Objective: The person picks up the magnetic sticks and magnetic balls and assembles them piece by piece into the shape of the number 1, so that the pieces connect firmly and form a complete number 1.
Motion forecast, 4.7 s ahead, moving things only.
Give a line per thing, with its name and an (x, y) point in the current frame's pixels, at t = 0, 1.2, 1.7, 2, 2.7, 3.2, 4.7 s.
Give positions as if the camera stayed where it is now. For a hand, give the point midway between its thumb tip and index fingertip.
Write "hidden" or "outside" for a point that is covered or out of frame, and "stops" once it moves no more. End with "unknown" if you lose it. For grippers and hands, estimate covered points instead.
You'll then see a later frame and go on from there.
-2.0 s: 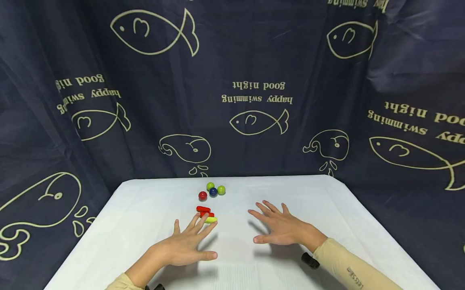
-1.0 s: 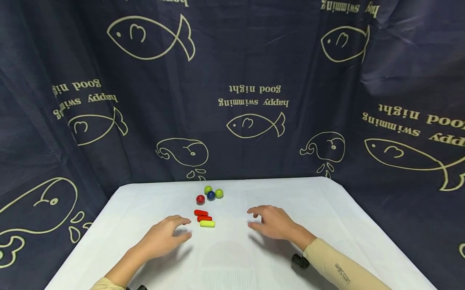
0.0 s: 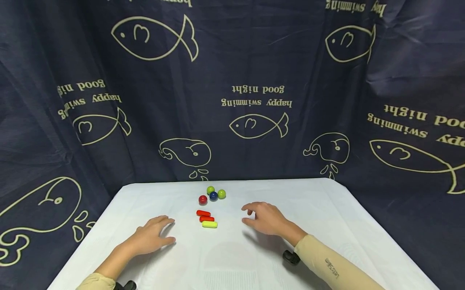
right hand: (244, 216) (232, 202) (232, 195) (232, 193) (227, 193) (225, 193) (222, 194)

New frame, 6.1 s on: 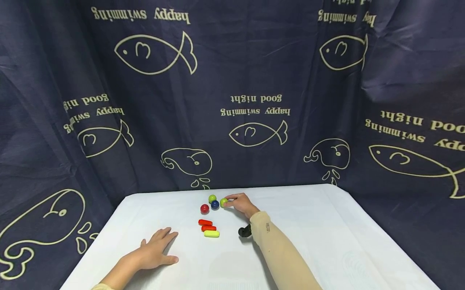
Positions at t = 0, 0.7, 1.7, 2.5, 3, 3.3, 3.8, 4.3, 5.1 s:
lime green magnetic ball: (224, 203) (225, 203) (230, 197) (242, 194) (248, 193) (252, 195) (254, 199) (255, 204) (255, 204)
right hand: (224, 202) (225, 202) (231, 197) (243, 193) (249, 192) (252, 194) (255, 200) (257, 203) (256, 204)

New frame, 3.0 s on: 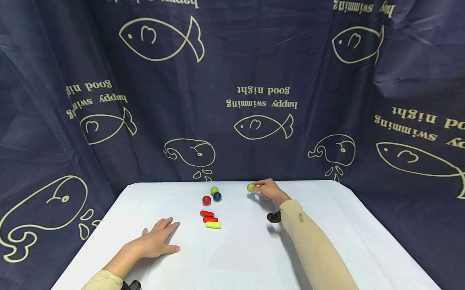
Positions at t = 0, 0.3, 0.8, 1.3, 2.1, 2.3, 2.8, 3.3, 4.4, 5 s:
lime green magnetic ball: (251, 187) (255, 189) (257, 193) (258, 198) stops
right hand: (252, 186) (255, 188) (258, 194) (259, 197) stops

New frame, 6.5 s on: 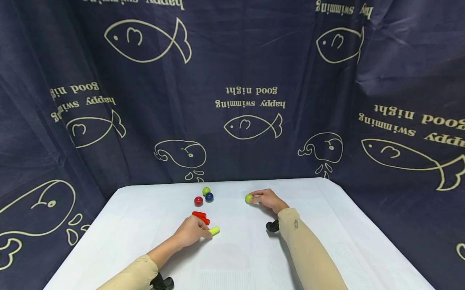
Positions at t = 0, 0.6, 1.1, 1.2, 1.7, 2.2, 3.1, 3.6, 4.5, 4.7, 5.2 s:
yellow-green magnetic stick: (213, 231) (221, 225) (226, 221) (227, 221) (237, 216) (243, 212) (246, 209) stops
left hand: (211, 237) (219, 232) (224, 228) (226, 228) (235, 224) (241, 218) (245, 215) (245, 212) stops

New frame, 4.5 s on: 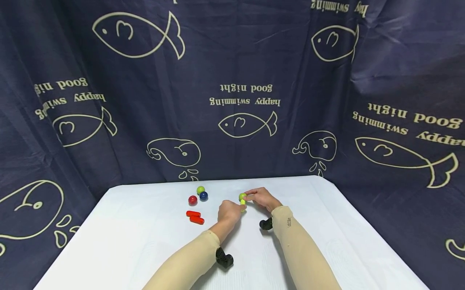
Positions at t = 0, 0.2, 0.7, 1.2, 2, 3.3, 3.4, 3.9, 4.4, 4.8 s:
left hand: (243, 210) (243, 210) (244, 210) (241, 209) (237, 207) (204, 196) (202, 197) (192, 193) (188, 194) (187, 195)

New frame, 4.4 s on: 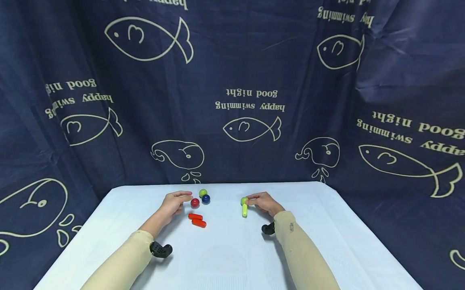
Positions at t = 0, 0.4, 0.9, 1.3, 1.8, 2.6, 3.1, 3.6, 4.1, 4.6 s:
left hand: (191, 196) (190, 197) (193, 199) (194, 198) (195, 201) (195, 202) (195, 203) (195, 203) (195, 204) (201, 204)

